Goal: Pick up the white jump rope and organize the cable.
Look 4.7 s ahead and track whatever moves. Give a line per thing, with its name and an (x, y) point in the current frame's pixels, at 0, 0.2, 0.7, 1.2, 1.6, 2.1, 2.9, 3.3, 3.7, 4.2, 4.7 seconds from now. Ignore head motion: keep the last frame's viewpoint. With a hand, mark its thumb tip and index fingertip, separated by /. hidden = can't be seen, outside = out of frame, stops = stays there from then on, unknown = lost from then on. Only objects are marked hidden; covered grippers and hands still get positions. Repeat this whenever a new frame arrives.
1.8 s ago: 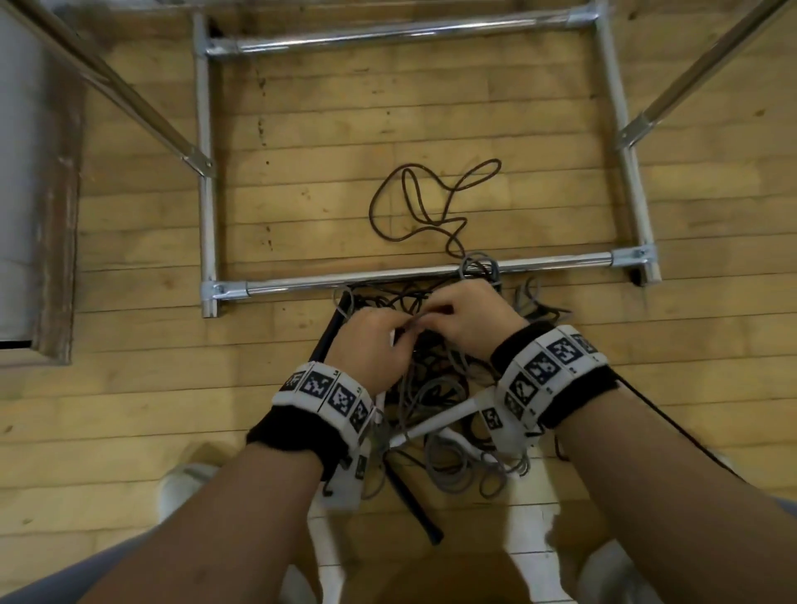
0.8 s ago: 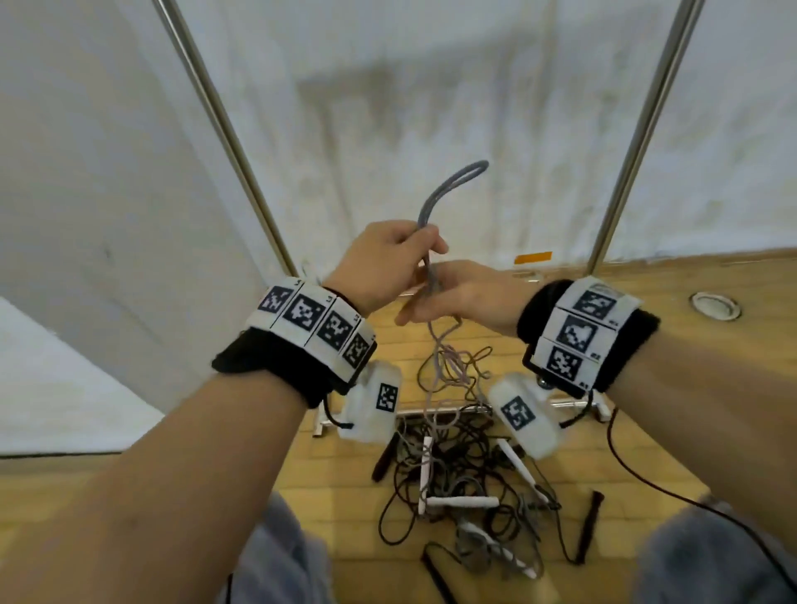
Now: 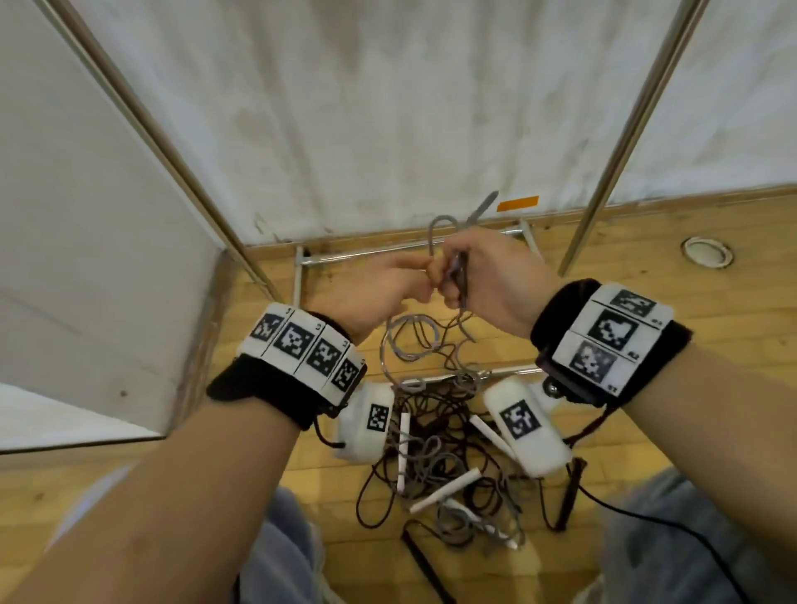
white-handled jump rope with gray cord: (430, 330) (455, 320) (456, 307) (448, 307) (428, 286) (470, 333) (470, 294) (428, 328) (426, 315) (477, 345) (492, 291)
left hand: (432, 288)/(447, 279) (472, 297)/(477, 291) (473, 328)/(476, 351) (422, 217)/(437, 257) (334, 190)/(358, 212) (474, 305)/(472, 296) (476, 307)/(475, 328) (425, 223)/(430, 249) (375, 193)/(391, 218) (497, 337)/(502, 318) (485, 292)/(493, 313)
right hand: (442, 240)/(445, 259) (460, 211)/(448, 223) (493, 184)/(468, 196) (434, 316)/(437, 316) (427, 303)/(433, 317) (476, 239)/(470, 266) (561, 145)/(547, 172) (426, 287)/(414, 297) (414, 355)/(424, 393) (486, 218)/(494, 247) (550, 153)/(552, 174)

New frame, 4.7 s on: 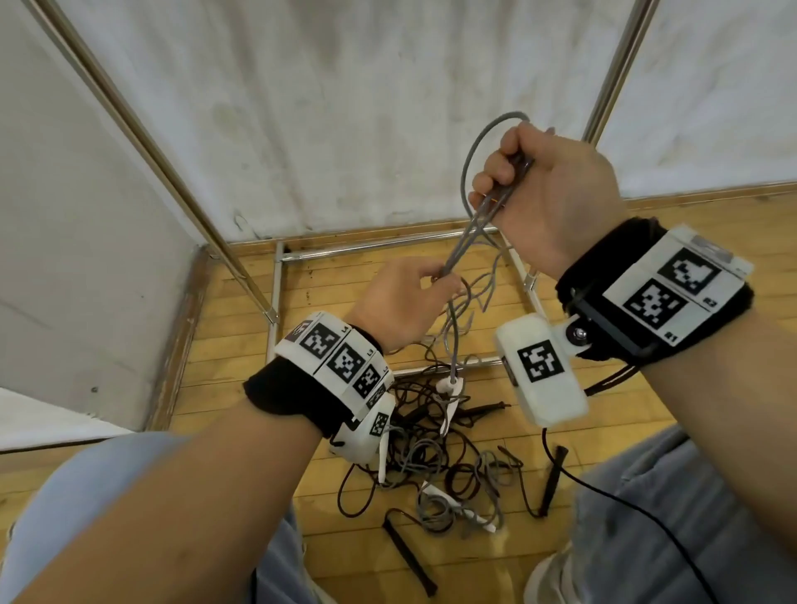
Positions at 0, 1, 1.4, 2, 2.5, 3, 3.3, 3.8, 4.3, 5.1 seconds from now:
white-handled jump rope with gray cord: (461, 268) (433, 293) (433, 266) (364, 269) (402, 257) (383, 247) (393, 249) (430, 250) (415, 237) (415, 237)
left hand: (456, 271)/(464, 291) (435, 299)/(441, 292) (440, 272)/(434, 292) (369, 213)/(372, 236) (409, 268)/(406, 278) (384, 211)/(382, 243) (376, 196)/(381, 224) (430, 284)/(429, 275) (445, 253)/(422, 221) (416, 262)/(413, 281)
right hand: (511, 134)/(512, 152) (444, 208)/(445, 235) (446, 191)/(429, 222) (382, 296)/(392, 277) (433, 177)/(424, 199) (406, 294)/(408, 305) (414, 266)/(415, 295) (471, 165)/(456, 183) (462, 174)/(459, 175) (431, 198)/(428, 224)

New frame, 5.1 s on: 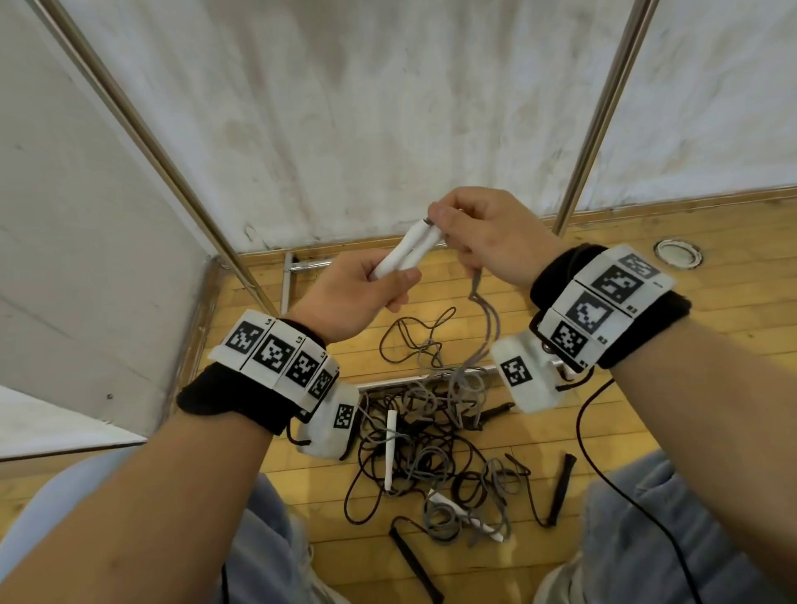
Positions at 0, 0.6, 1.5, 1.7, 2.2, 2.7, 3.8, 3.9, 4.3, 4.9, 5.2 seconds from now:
white-handled jump rope with gray cord: (415, 245) (421, 220) (338, 205) (359, 212) (270, 206) (410, 280) (368, 216) (361, 216) (377, 250) (386, 272) (412, 297)
left hand: (417, 270)/(414, 288) (410, 266)/(400, 268) (349, 214)/(358, 225) (369, 225)/(386, 236) (284, 209)/(286, 222) (418, 304)/(383, 319) (373, 232)/(365, 232) (366, 230)/(360, 234) (372, 278)/(356, 266) (354, 302)/(347, 289) (383, 311)/(381, 301)
right hand: (429, 208)/(427, 233) (476, 161)/(457, 190) (378, 274)/(382, 315) (366, 302)/(384, 342) (395, 285)/(422, 303) (414, 215)/(431, 243) (396, 263)/(399, 302) (381, 282)/(397, 323) (385, 267)/(410, 304) (407, 231)/(427, 270) (436, 215)/(448, 246)

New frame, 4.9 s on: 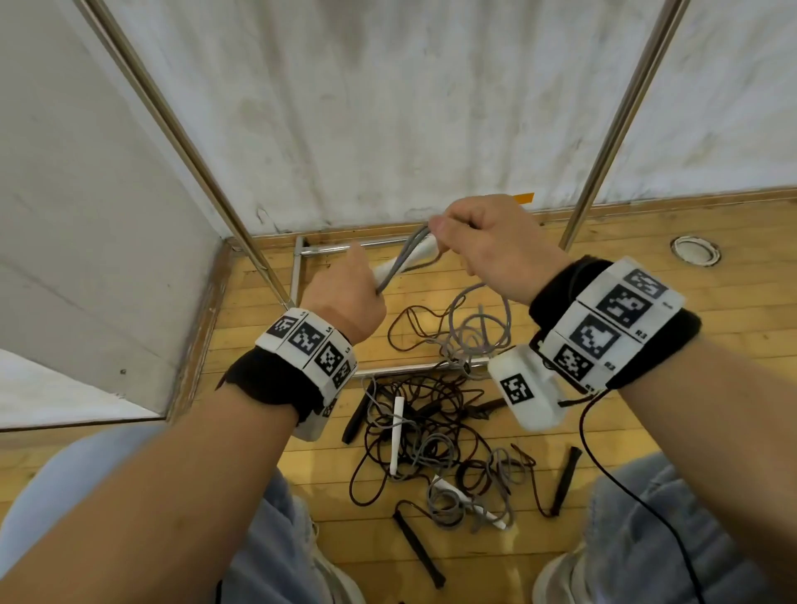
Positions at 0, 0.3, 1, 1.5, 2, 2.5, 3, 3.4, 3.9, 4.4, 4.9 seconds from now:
white-handled jump rope with gray cord: (405, 255) (430, 282) (389, 200) (369, 200) (394, 221) (414, 262) (440, 249) (406, 205) (408, 210) (371, 220) (395, 262)
left hand: (370, 285)/(363, 272) (399, 295)/(398, 284) (393, 231)/(382, 208) (364, 230)/(359, 203) (373, 246)/(359, 236) (401, 276)/(395, 271) (423, 273)/(419, 268) (413, 236)/(387, 215) (411, 235)/(390, 231) (359, 238)/(348, 223) (377, 272)/(374, 266)
right hand: (430, 213)/(448, 253) (458, 199)/(468, 231) (390, 278)/(400, 295) (386, 263)/(393, 289) (361, 245)/(384, 288) (420, 202)/(440, 237) (456, 205)/(455, 237) (411, 226)/(410, 254) (416, 268)/(422, 289) (399, 265)/(413, 295) (382, 288)/(407, 305)

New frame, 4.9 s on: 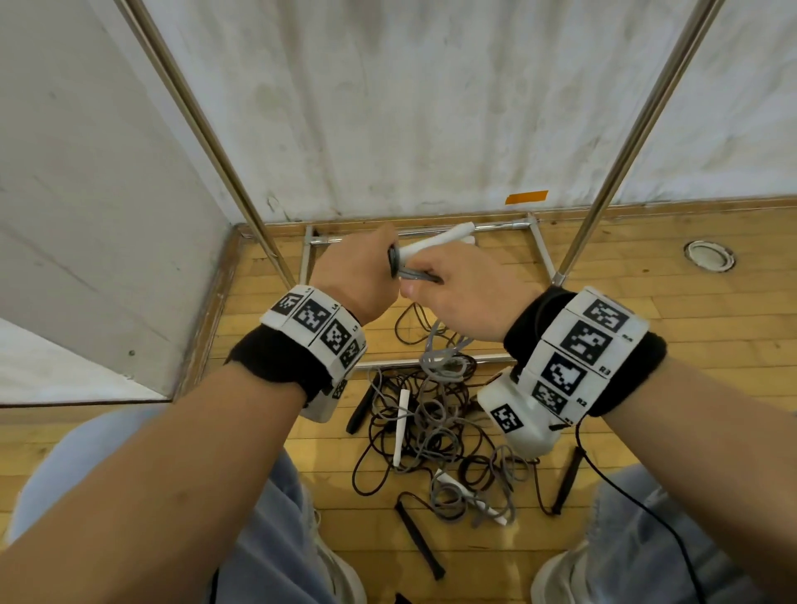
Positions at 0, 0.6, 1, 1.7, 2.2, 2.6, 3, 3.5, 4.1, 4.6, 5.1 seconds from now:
white-handled jump rope with gray cord: (413, 253) (437, 267) (444, 266) (416, 194) (420, 193) (407, 224) (407, 268) (443, 289) (427, 211) (406, 192) (388, 213)
left hand: (394, 263)/(391, 257) (411, 275)/(411, 266) (437, 284)/(432, 272) (413, 218)/(409, 201) (419, 210)/(405, 212) (398, 239)/(392, 221) (382, 280)/(384, 264) (432, 302)/(428, 298) (426, 231)/(417, 230) (411, 207)/(396, 195) (387, 226)/(368, 212)
right hand: (401, 278)/(426, 296) (437, 233)/(476, 245) (461, 223)/(499, 239) (425, 233)/(411, 253) (417, 260)/(405, 279) (423, 263)/(442, 280) (416, 270)/(431, 285) (440, 237)/(478, 255) (435, 235)/(436, 279) (420, 236)/(415, 263) (423, 249)/(427, 278)

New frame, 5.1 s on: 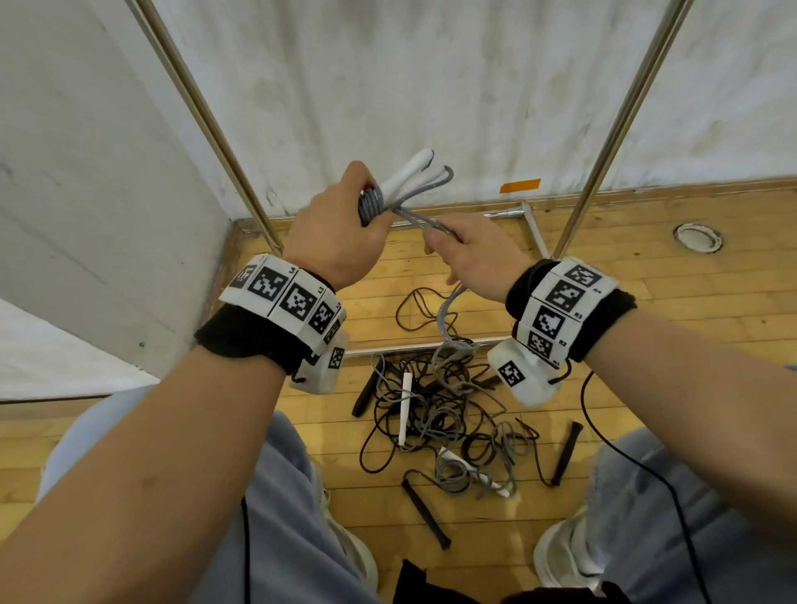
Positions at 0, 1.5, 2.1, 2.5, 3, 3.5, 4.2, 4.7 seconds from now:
white-handled jump rope with gray cord: (390, 193) (454, 223) (409, 167) (387, 177) (410, 252) (450, 265) (438, 198) (432, 191)
left hand: (389, 206)/(371, 193) (453, 237)/(455, 230) (411, 177)/(409, 162) (392, 187)/(372, 168) (400, 261)/(398, 252) (460, 277)/(434, 278) (439, 194)/(422, 217) (429, 182)/(418, 199)
right hand: (423, 227)/(428, 254) (467, 217)/(462, 234) (424, 217)/(416, 247) (422, 246)/(420, 261) (418, 248)/(432, 266) (445, 206)/(474, 235) (438, 214)/(444, 253) (419, 241)/(412, 260)

